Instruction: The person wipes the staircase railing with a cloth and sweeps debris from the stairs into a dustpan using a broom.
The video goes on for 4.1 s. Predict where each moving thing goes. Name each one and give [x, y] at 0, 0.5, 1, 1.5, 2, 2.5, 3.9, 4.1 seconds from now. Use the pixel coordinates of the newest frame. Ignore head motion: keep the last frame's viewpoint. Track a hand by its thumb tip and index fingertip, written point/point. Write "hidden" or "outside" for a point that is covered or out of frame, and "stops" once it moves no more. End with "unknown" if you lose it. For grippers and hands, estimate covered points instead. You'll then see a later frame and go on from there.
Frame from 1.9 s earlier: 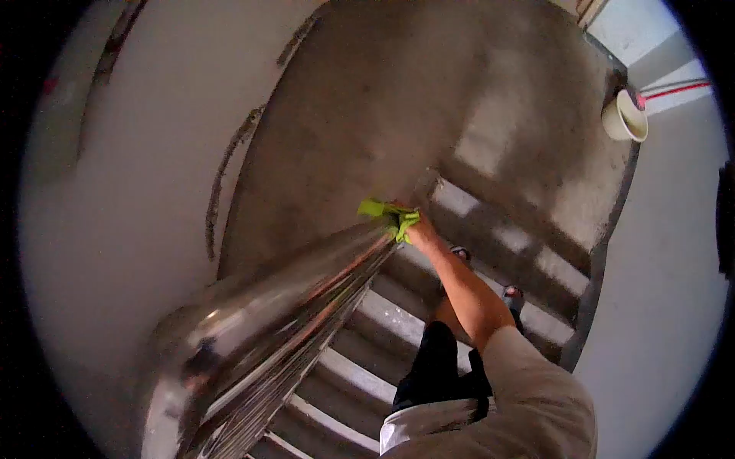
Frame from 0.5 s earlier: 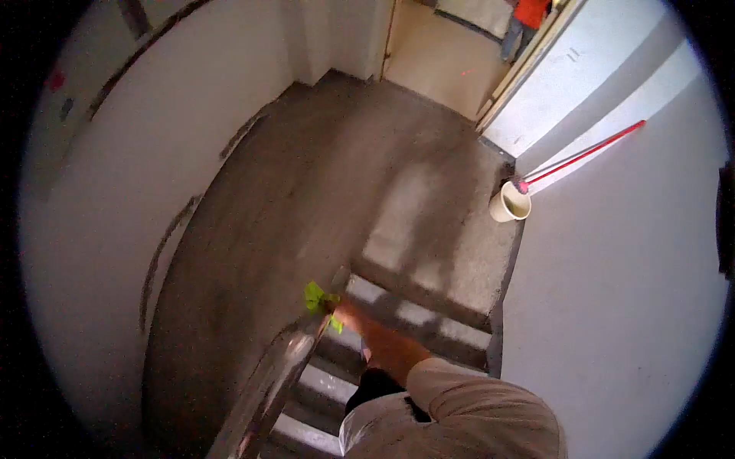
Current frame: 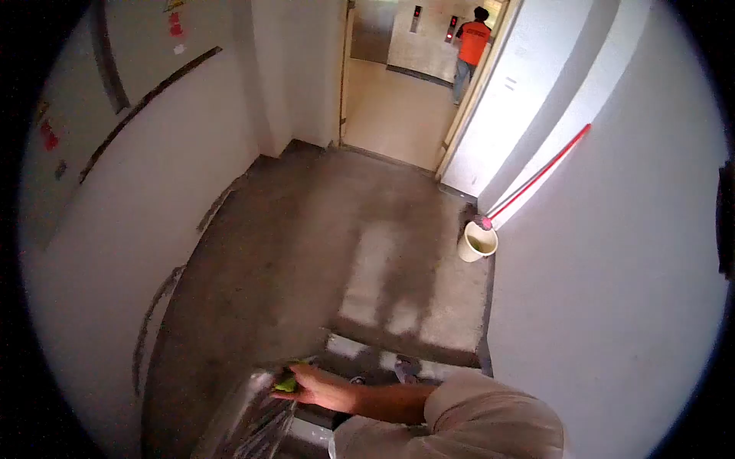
green cloth: hidden [398, 288] [487, 370] [497, 282] [489, 222] [473, 225] hidden hidden

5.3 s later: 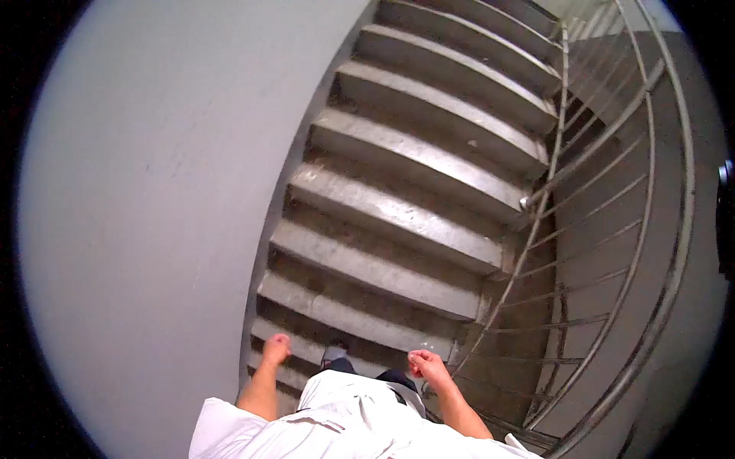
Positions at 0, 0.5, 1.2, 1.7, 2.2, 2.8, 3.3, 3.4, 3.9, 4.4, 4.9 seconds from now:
left hand: [285, 339]/[288, 343] [357, 308]/[356, 310] unknown
right hand: [411, 355]/[409, 357] [465, 317]/[459, 315] [523, 265]/[518, 270] [558, 183]/[555, 189] [564, 140]/[560, 145] [572, 165]/[567, 172] [560, 174]/[556, 179] [557, 171]/[553, 175] [545, 185]/[541, 189] [553, 164]/[547, 167] [560, 145]/[554, 152]

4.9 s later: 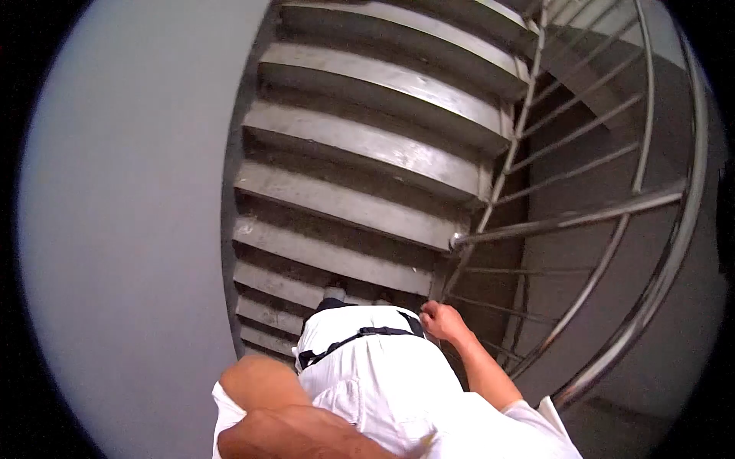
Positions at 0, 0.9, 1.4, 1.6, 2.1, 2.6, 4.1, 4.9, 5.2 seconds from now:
left hand: outside [220, 450]/[266, 433] [307, 244]/[303, 233] [282, 241]/[275, 231] [285, 175]/[274, 165] [320, 27]/[315, 24] unknown
right hand: [423, 315]/[425, 308] [434, 302]/[435, 297] [406, 272]/[410, 267] [411, 235]/[411, 229] [405, 148]/[405, 149] [471, 74]/[470, 83] outside unknown

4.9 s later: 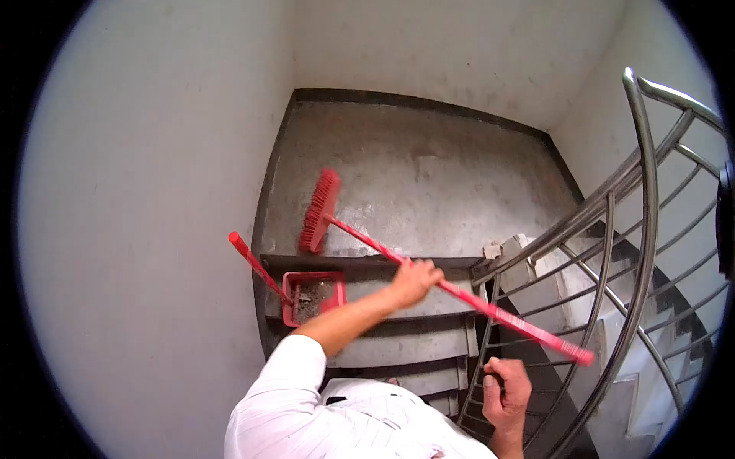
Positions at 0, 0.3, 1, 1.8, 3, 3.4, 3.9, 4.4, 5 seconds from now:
red broom: [402, 263] [406, 320] [454, 353] [501, 347] [488, 353] [488, 357] [484, 354] [490, 330] [498, 321]
left hand: [426, 283]/[434, 276] [431, 355]/[437, 352] [399, 351]/[401, 336] [292, 316]/[278, 306] [247, 278]/[222, 274] [251, 270]/[226, 264] [258, 281]/[236, 277] [265, 269]/[245, 259] [266, 305]/[248, 301]
right hand: [486, 375]/[492, 361] [466, 404]/[479, 388] [457, 451]/[458, 444] [476, 414]/[470, 422] [456, 410]/[452, 415] [475, 438]/[485, 426] [484, 428]/[495, 410] [526, 396]/[530, 377] [535, 369]/[537, 356]

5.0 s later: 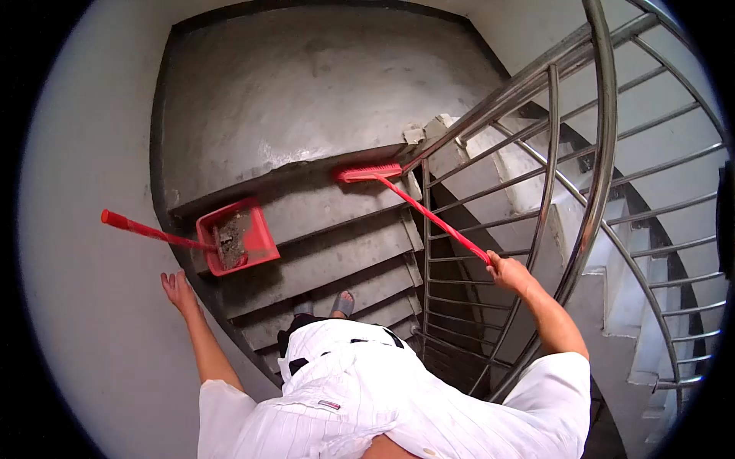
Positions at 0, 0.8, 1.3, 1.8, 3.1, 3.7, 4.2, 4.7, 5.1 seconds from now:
red broom: [433, 218] [433, 252] [429, 265] [432, 277] [421, 300] [418, 299] [414, 282] [392, 297] [405, 293]
left hand: [179, 271]/[164, 273] [188, 271]/[172, 272] [163, 260]/[150, 264] [183, 262]/[168, 262] [235, 272]/[225, 267] [239, 294]/[230, 290] [201, 284]/[183, 285] [160, 221]/[145, 217] [143, 230]/[147, 234]
right hand: [490, 268]/[490, 253] [488, 320]/[491, 303] [462, 341]/[469, 323] [445, 369]/[454, 356] [441, 376]/[447, 356] [468, 362]/[468, 341] [451, 348]/[451, 326] [450, 372]/[447, 347] [450, 359]/[453, 336]

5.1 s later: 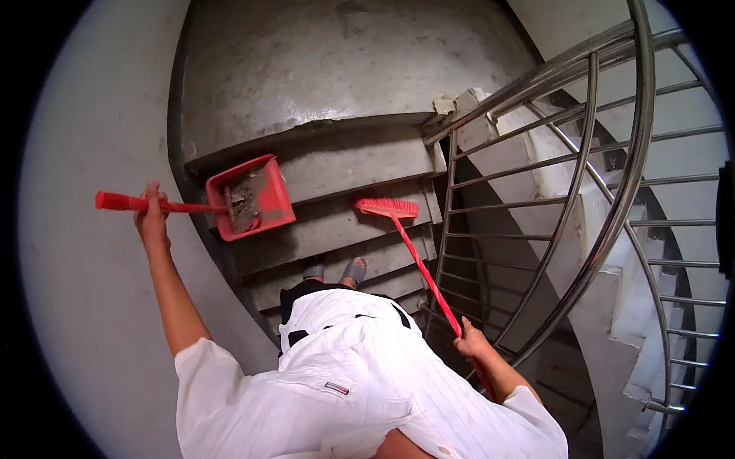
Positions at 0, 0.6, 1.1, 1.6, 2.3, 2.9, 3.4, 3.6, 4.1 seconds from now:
red broom: [420, 265] [460, 234] [494, 218] [488, 225] [459, 224] [453, 226] [371, 222] [342, 205] [327, 184]
red long-handled dustpan: [247, 200] [263, 229] [292, 255] [280, 263] [283, 274] [276, 261] [259, 265] stops
left hand: [152, 184]/[157, 188] [139, 299]/[153, 295] [189, 325]/[200, 322] [196, 320]/[208, 323] [204, 320]/[218, 327] [211, 307]/[221, 312] [213, 299]/[222, 307] [213, 298]/[222, 305] [216, 293]/[226, 302]
right hand: [457, 339]/[464, 315] [505, 264]/[498, 251] [546, 251]/[536, 236] [561, 265]/[545, 247] [498, 290]/[499, 271] [470, 311]/[475, 294] [467, 312]/[463, 287] [444, 282]/[440, 256] [410, 234]/[408, 209]

